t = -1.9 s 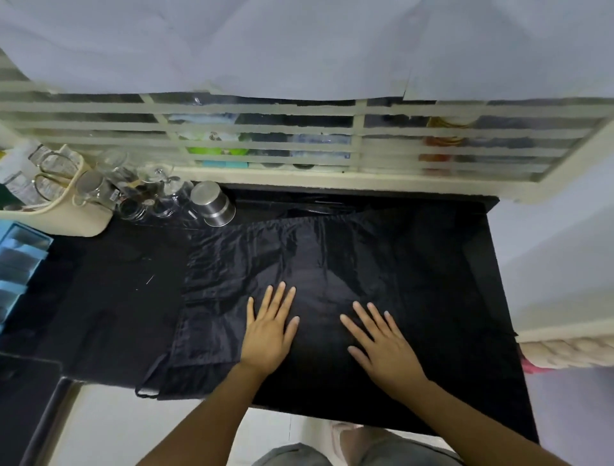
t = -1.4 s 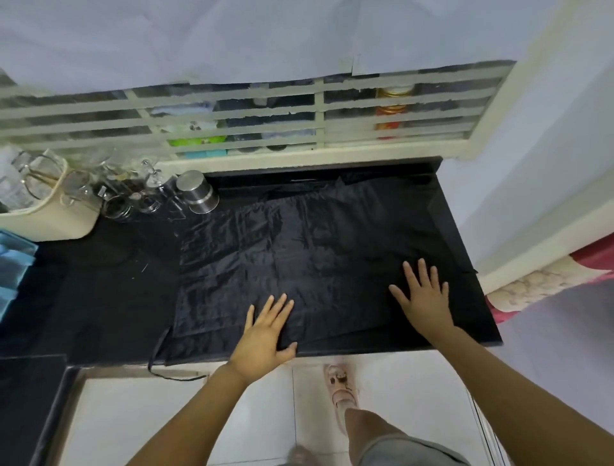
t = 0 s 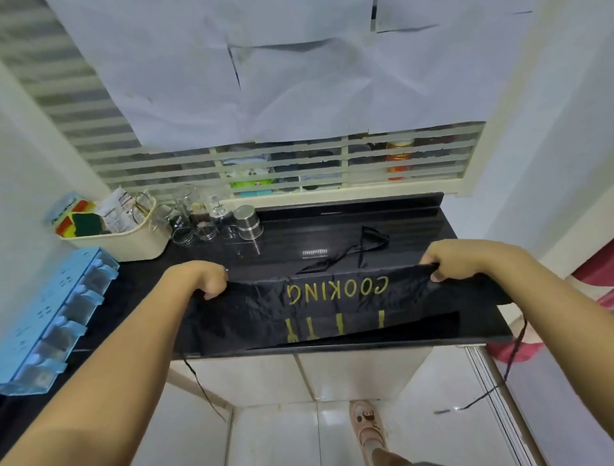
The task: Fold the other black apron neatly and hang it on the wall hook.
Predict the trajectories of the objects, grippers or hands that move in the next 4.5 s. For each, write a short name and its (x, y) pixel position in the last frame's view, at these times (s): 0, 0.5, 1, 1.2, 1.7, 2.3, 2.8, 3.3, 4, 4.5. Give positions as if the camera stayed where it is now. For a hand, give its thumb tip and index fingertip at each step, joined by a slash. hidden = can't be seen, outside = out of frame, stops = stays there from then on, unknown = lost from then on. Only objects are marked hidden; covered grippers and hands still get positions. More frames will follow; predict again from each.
black apron with yellow cooking print: (331, 307) (332, 315) (329, 313) (326, 312) (333, 305) (333, 305) (333, 305) (334, 291) (335, 282) (333, 293)
left hand: (206, 295)/(216, 295) (237, 300)/(240, 305) (248, 298)/(244, 286) (301, 312)/(294, 292) (307, 316)/(296, 311) (293, 385)/(310, 324) (316, 328)/(322, 286) (377, 319)/(372, 295) (382, 283)/(389, 290) (328, 292)/(327, 287)
right hand: (434, 280)/(431, 288) (397, 274)/(397, 272) (384, 270)/(388, 266) (383, 267)/(385, 252) (353, 332)/(352, 315) (440, 335)/(426, 315) (426, 313)/(423, 300) (517, 339)/(515, 342) (440, 271)/(436, 284) (386, 305)/(390, 274)

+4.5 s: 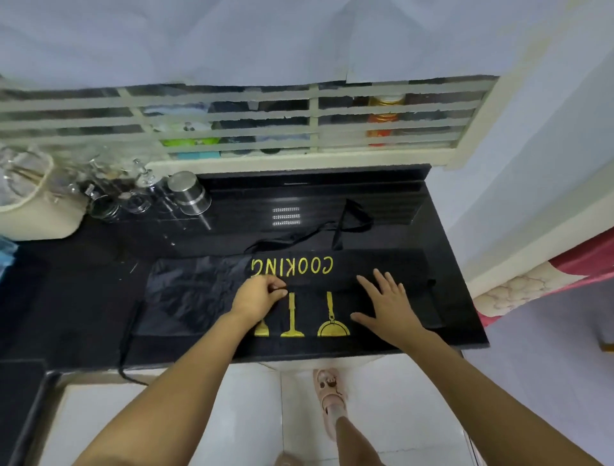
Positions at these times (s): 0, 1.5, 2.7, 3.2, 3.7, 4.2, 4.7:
black apron with yellow cooking print: (291, 293) (287, 293) (286, 298) (297, 293) (275, 294) (230, 292) (238, 294)
left hand: (284, 292)/(284, 284) (195, 282)/(208, 275) (314, 318)/(297, 310) (340, 319)/(318, 285) (249, 256)/(259, 253) (144, 283)/(176, 296) (166, 296)/(159, 299)
right hand: (352, 311)/(360, 271) (230, 291)/(227, 299) (401, 297)/(418, 312) (410, 274)/(412, 275) (302, 233)/(310, 211) (173, 274)/(179, 278) (242, 278)/(232, 262)

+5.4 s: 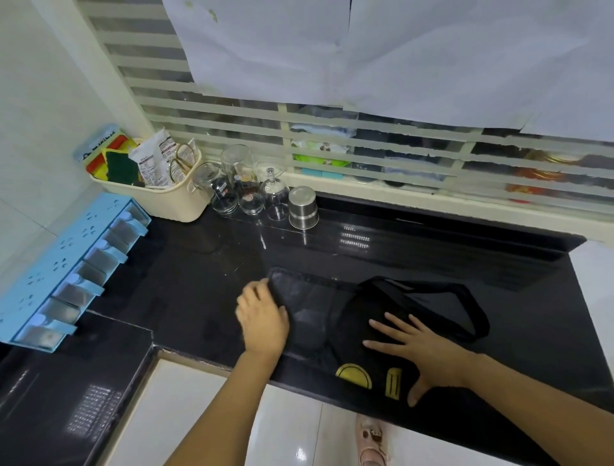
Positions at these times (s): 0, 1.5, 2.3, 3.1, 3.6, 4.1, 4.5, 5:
black apron with yellow cooking print: (350, 331) (310, 334) (284, 300) (300, 312) (312, 316) (351, 298) (373, 309) (383, 367)
left hand: (282, 310)/(268, 284) (278, 370)/(296, 347) (253, 309)/(247, 319) (289, 311)/(293, 297) (308, 285)/(317, 284) (342, 282)/(346, 288) (338, 327)/(356, 302) (357, 408)/(386, 384)
right hand: (405, 402)/(365, 341) (360, 377)/(322, 329) (311, 282)/(321, 293) (299, 290)/(305, 280) (309, 278)/(307, 264) (365, 256)/(363, 260) (405, 363)/(433, 385) (494, 441)/(496, 439)

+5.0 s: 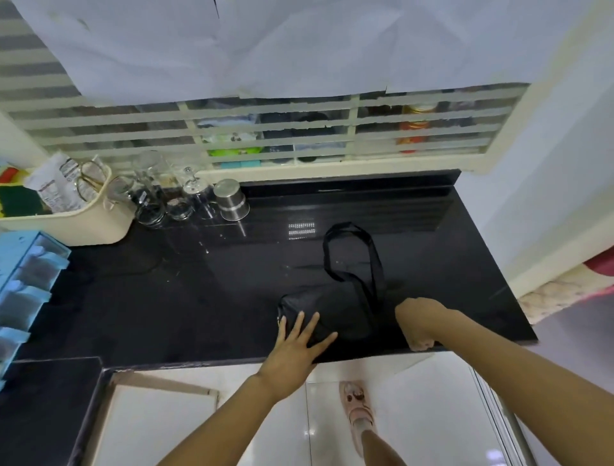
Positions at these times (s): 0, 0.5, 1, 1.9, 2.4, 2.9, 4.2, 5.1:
black apron with yellow cooking print: (331, 312) (359, 327) (363, 328) (358, 323) (369, 334) (357, 296) (360, 176) (372, 188)
left hand: (318, 354)/(336, 324) (344, 363)/(368, 336) (349, 365)/(365, 333) (336, 320)/(322, 314) (378, 321)/(366, 317) (352, 277)/(358, 292) (381, 173)/(381, 172) (380, 159)/(404, 173)
right hand: (422, 335)/(421, 331) (429, 365)/(426, 364) (412, 399)/(392, 325) (384, 305)/(386, 300) (386, 297)/(390, 296) (363, 331)/(347, 297) (364, 176)/(370, 178) (384, 228)/(364, 207)

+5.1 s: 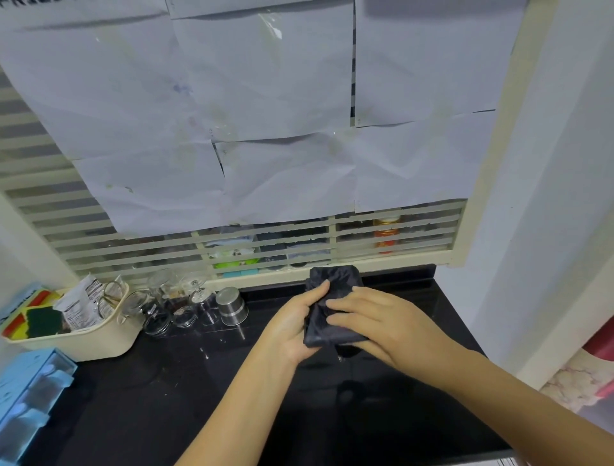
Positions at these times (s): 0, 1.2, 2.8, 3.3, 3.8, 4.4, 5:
black apron with yellow cooking print: (333, 306) (324, 348) (257, 295) (317, 291) (370, 367) (340, 376) (297, 328)
left hand: (336, 283)/(356, 292) (334, 320)/(346, 337) unknown
right hand: (345, 339)/(330, 320) (358, 372)/(374, 362) (387, 297)/(376, 291) (407, 285)/(352, 270) (360, 281)/(367, 282) (357, 359)/(335, 383) (318, 325)/(306, 327)

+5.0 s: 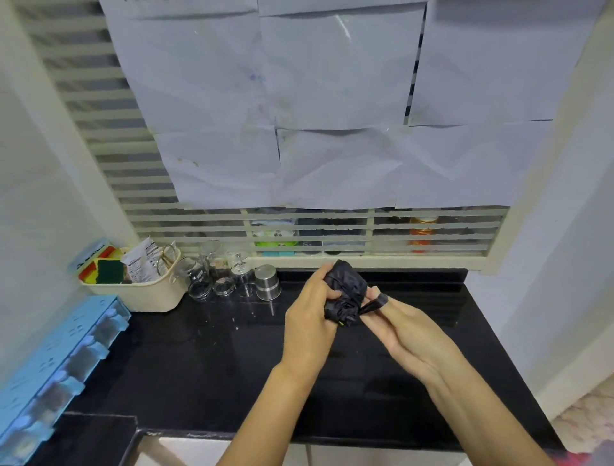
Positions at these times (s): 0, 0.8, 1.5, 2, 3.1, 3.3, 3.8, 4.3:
black apron with yellow cooking print: (344, 293) (149, 308) (12, 226) outside outside outside outside outside
left hand: (329, 313)/(341, 287) (159, 305)/(150, 280) (24, 215)/(1, 202) outside outside outside outside outside
right hand: (367, 290)/(353, 293) (162, 293)/(154, 282) outside/(18, 197) outside outside outside outside outside

